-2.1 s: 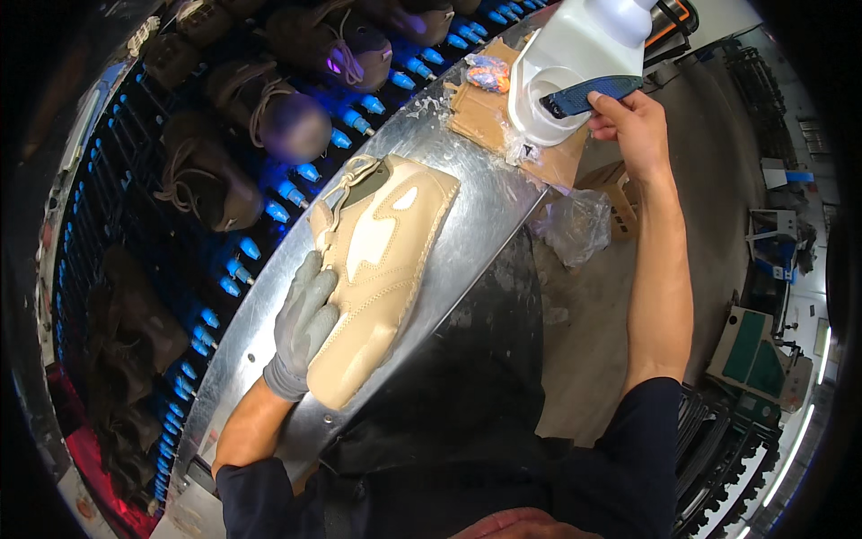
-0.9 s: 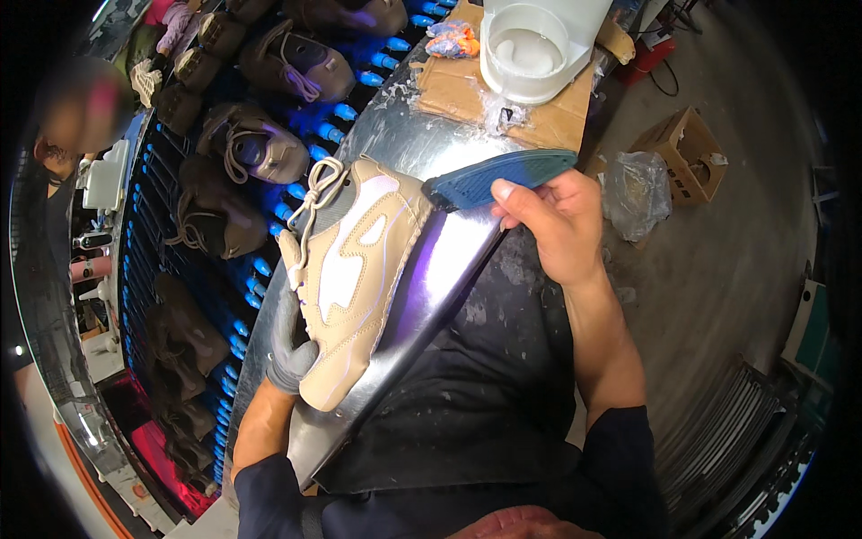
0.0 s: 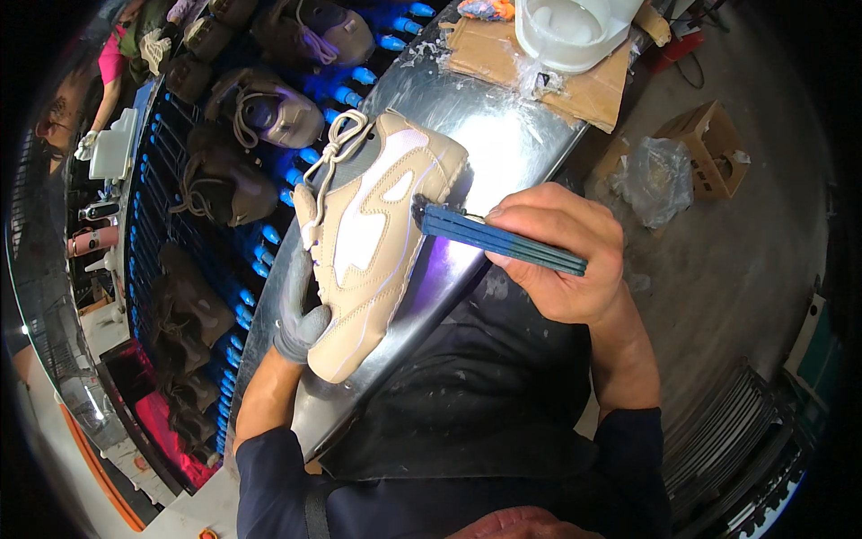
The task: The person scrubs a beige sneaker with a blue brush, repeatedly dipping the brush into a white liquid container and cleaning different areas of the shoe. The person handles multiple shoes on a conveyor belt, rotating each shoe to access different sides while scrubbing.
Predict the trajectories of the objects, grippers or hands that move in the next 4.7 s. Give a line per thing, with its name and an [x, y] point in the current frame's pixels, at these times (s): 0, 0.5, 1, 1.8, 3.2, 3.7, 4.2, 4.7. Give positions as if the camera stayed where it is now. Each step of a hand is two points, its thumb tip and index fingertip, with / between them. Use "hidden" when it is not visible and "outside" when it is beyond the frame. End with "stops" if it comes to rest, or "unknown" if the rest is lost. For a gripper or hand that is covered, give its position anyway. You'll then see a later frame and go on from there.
blue scrub brush: [497, 237] [494, 276] [493, 292] [480, 321] [581, 276] [572, 387] [604, 409] [642, 397]
beige sneaker with long laces: [377, 236] [380, 232] [386, 220] [391, 218] [417, 232] [427, 232] [481, 214] [531, 165]
left hand: [333, 297]/[322, 228] [333, 294]/[325, 226] [360, 270]/[336, 200] [352, 265]/[340, 201] [423, 295]/[422, 226] [441, 286]/[441, 195] [491, 262]/[511, 134] [509, 224]/[563, 114]
right hand: [492, 243]/[496, 218] [489, 287]/[494, 261] [493, 300]/[489, 284] [479, 328]/[475, 310] [582, 301]/[577, 278] [562, 389]/[583, 377] [610, 397]/[623, 410] [661, 380]/[676, 395]

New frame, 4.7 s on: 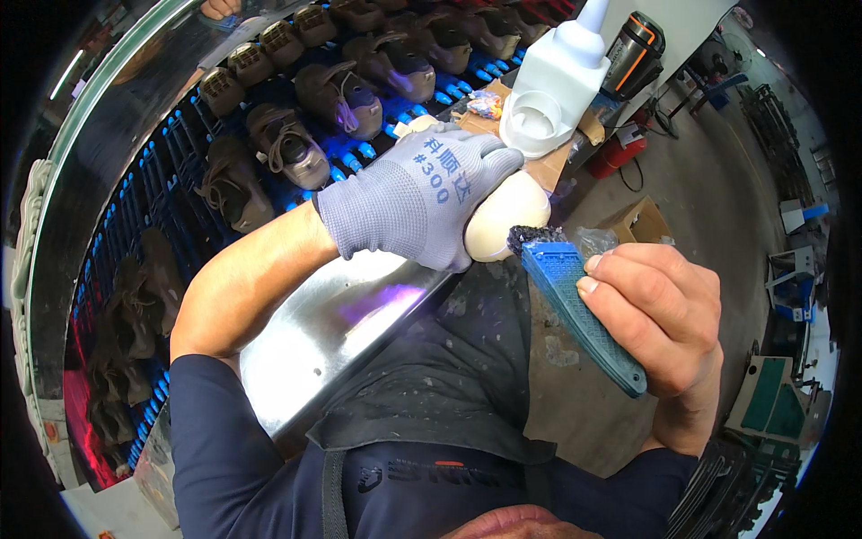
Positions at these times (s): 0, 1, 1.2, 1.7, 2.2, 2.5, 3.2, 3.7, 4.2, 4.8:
blue scrub brush: [576, 309] [598, 156] [599, 141] [561, 115] [573, 123] [560, 148] [555, 177] [552, 201] [532, 240] [530, 214]
beige sneaker with long laces: [496, 205] [419, 197] [386, 191] [391, 188] [403, 220] [407, 225] [410, 240] [411, 238] [412, 232] [421, 223]
left hand: [476, 243]/[518, 176] [331, 178]/[393, 154] [350, 239]/[381, 182] [306, 212]/[365, 172] [357, 221]/[380, 192] [357, 227]/[385, 194] [354, 247]/[386, 209] [358, 244]/[392, 206] [360, 235]/[395, 202] [381, 218]/[408, 187]
right hand: [587, 308]/[594, 284] [601, 160]/[596, 159] [597, 140]/[596, 139] [558, 120]/[566, 119] [573, 118]/[573, 125] [576, 147]/[566, 150] [565, 184]/[554, 179] [547, 215]/[551, 193] [527, 251]/[535, 224] [528, 225]/[534, 208]

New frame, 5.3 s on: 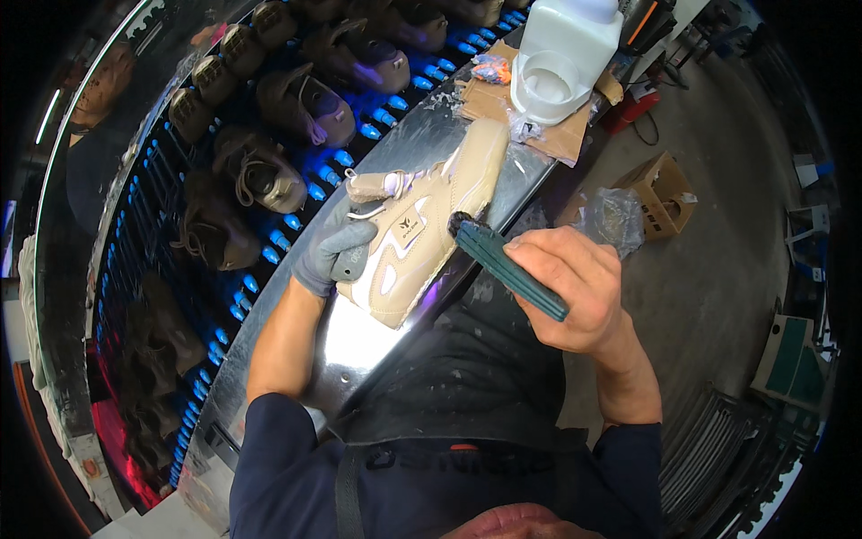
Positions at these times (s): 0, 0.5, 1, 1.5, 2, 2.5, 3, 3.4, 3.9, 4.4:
blue scrub brush: [506, 267] [510, 252] [527, 210] [543, 259] [549, 250] [528, 285] [547, 293] [546, 251] [567, 214] [570, 229]
beige sneaker with long laces: [420, 229] [423, 222] [421, 210] [431, 201] [436, 199] [441, 194] [438, 187] [438, 172] [437, 171] [435, 158]
left hand: [375, 231]/[404, 182] [377, 227]/[408, 179] [370, 205]/[409, 170] [378, 198]/[404, 153] [389, 201]/[412, 148] [399, 187]/[414, 137] [401, 170]/[415, 127] [387, 147]/[420, 125] [379, 139]/[420, 121] [381, 131]/[415, 110]
right hand: [519, 269]/[517, 249] [526, 255]/[523, 231] [529, 235]/[527, 218] [544, 263]/[553, 243] [544, 259]/[552, 238] [526, 286]/[536, 265] [548, 294]/[548, 268] [545, 259]/[553, 233] [563, 231]/[565, 207] [566, 237]/[571, 207]

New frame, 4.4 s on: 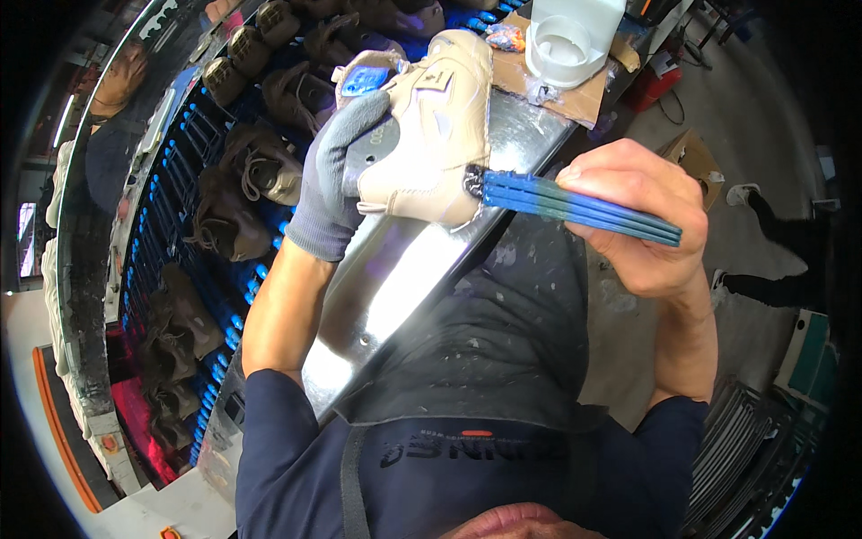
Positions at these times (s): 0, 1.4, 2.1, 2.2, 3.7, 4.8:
blue scrub brush: [572, 208] [582, 174] [493, 132] [458, 237] [486, 137] [465, 153]
beige sneaker with long laces: [428, 135] [424, 74] [406, 163] [404, 163] [169, 331] hidden
left hand: [367, 111]/[404, 86] [340, 50]/[369, 41] [369, 180]/[404, 158] [385, 182]/[411, 149] [189, 292]/[173, 275] [262, 214]/[253, 205]
right hand: [569, 217]/[571, 182] [605, 171]/[593, 140] [507, 133]/[516, 106] [482, 227]/[480, 205] [500, 139]/[488, 144] [482, 160]/[475, 161]

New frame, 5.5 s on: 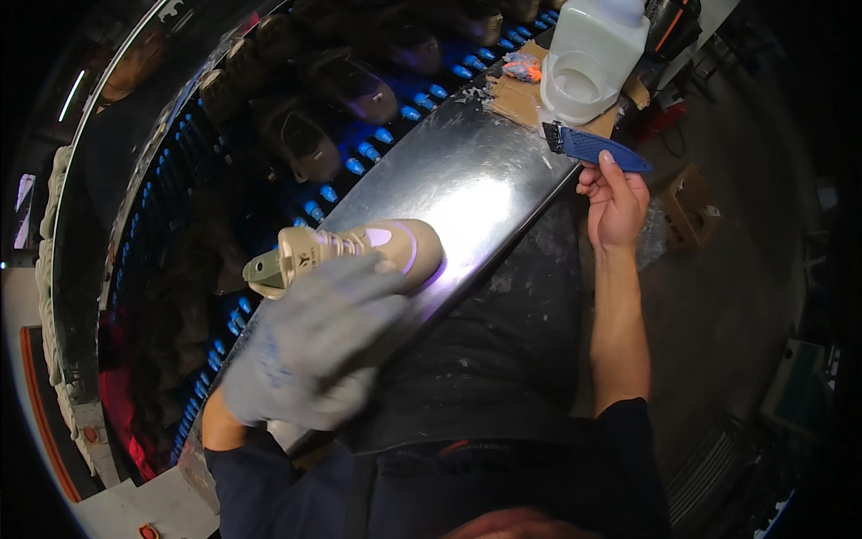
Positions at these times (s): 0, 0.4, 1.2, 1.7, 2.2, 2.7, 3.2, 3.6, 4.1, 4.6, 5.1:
blue scrub brush: [595, 148] [629, 105] [607, 79] [592, 128] [554, 167] [537, 176] [527, 200] [518, 228] [524, 230] [505, 239] [488, 284]
beige sneaker with short laces: [347, 256] [362, 198] [421, 218] [415, 224] [412, 224] [413, 225] [413, 222] [415, 218] [421, 207] [426, 203] [429, 204]
left hand: [363, 354]/[391, 279] [395, 253]/[391, 139] [415, 268]/[394, 206] [374, 247]/[367, 203] [370, 257]/[357, 208] [371, 265]/[368, 212] [376, 250]/[367, 211] [380, 239]/[369, 200] [389, 236]/[386, 192] [402, 228]/[392, 185] [399, 238]/[392, 192]
right hand: [605, 153]/[596, 152] [629, 104]/[624, 109] [614, 76]/[618, 87] [611, 129]/[599, 132] [551, 178]/[545, 175] [537, 186]/[536, 170] [527, 210]/[526, 186] [521, 237]/[518, 223] [518, 244]/[520, 232] [507, 253]/[505, 231] [500, 280]/[499, 251]

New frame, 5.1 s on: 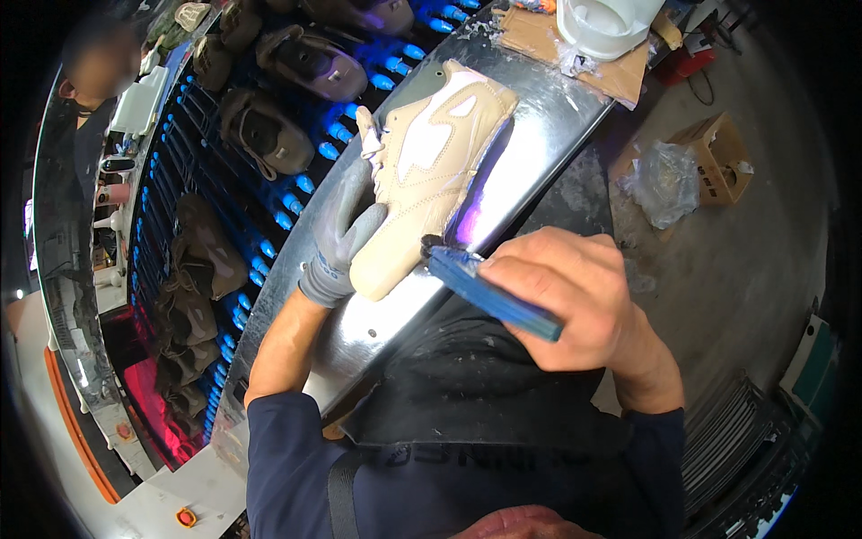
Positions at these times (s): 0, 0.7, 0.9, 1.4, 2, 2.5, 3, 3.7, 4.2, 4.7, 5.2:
blue scrub brush: [490, 290] [586, 237] [611, 192] [604, 245] [606, 325] [656, 311] [697, 251] [674, 57] [621, 12] [643, 22] [633, 72]
beige sneaker with short laces: [427, 172] [455, 175] [459, 173] [466, 175] [484, 160] [542, 138] [573, 94] [442, 91] [435, 118] [443, 132] [452, 149]
left hand: [394, 215]/[379, 165] [463, 241]/[456, 160] [454, 244]/[463, 164] [455, 247]/[478, 162] [489, 229]/[510, 112] [546, 186]/[575, 86] [552, 150]/[603, 59] [434, 146]/[445, 67] [386, 163]/[417, 105] [398, 133]/[426, 98] [391, 159]/[420, 113]
right hand: [507, 280]/[502, 251] [599, 246]/[592, 235] [618, 213]/[607, 200] [609, 270]/[604, 235] [608, 319]/[625, 310] [657, 322]/[680, 286] [715, 267]/[727, 237] [675, 57]/[670, 58] [618, 13]/[632, 18] [646, 20]/[648, 30] [652, 72]/[633, 69]

